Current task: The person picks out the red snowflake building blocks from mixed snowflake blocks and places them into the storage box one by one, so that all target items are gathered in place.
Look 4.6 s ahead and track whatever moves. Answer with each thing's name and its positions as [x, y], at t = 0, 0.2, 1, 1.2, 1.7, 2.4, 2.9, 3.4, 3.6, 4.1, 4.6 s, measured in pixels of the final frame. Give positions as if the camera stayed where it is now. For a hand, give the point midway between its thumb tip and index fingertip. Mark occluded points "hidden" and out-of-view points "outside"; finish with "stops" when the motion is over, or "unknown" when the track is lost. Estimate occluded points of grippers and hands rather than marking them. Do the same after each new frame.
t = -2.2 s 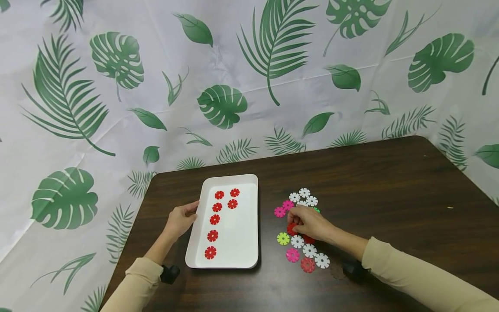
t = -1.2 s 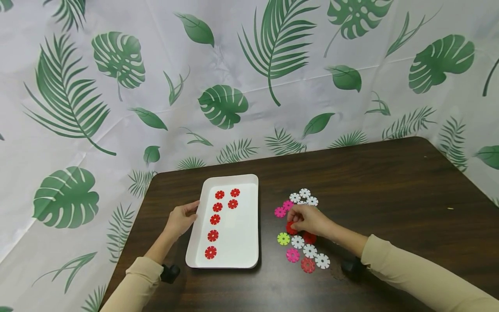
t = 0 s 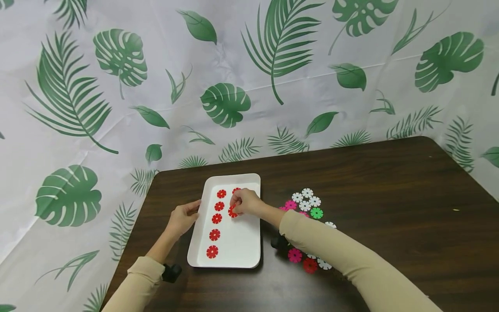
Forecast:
right hand: [235, 209] [234, 212] [233, 212] [234, 212] [234, 211] [234, 208] [245, 200] [270, 202] [278, 206] [299, 217] [310, 231]

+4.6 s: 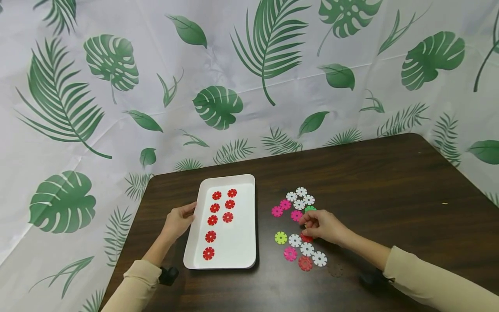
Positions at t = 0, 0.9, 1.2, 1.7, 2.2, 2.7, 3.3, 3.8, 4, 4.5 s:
red snowflake block: [307, 237] [307, 236] [307, 236] [307, 235] [307, 235] [307, 235] [304, 232] [281, 217] [263, 216] [230, 225]
right hand: [304, 229] [307, 236] [308, 236] [307, 236] [307, 236] [307, 235] [306, 230] [281, 216] [263, 214] [232, 223]

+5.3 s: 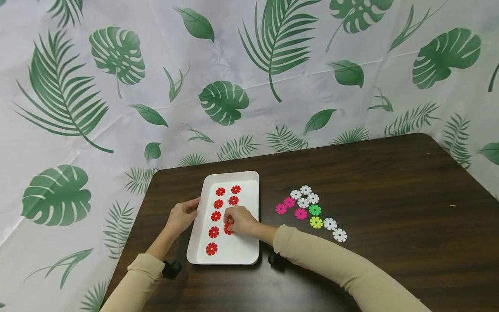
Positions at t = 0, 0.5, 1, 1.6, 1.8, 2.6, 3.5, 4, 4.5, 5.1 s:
right hand: [230, 226] [229, 227] [228, 223] [232, 219] [235, 217] [257, 214] [287, 219] [298, 231] [304, 245] [305, 257]

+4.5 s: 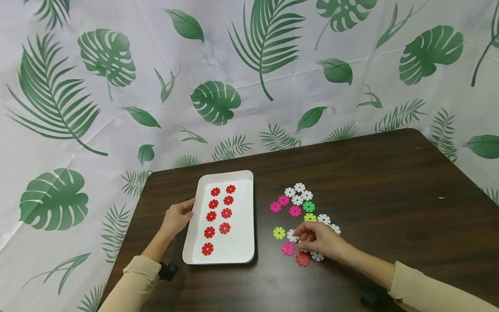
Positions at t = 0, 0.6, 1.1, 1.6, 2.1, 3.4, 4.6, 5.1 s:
red snowflake block: [302, 259] [302, 258] [302, 259] [302, 258] [302, 259] [302, 258] [253, 234] [235, 230]
right hand: [298, 241] [300, 253] [301, 258] [301, 259] [302, 259] [302, 255] [255, 231] [237, 228]

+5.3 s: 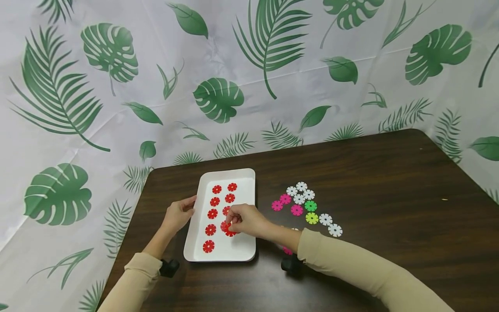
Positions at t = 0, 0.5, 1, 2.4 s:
red snowflake block: [230, 230] [225, 238] [224, 242] hidden
right hand: [232, 227] [226, 235] [224, 238] unknown

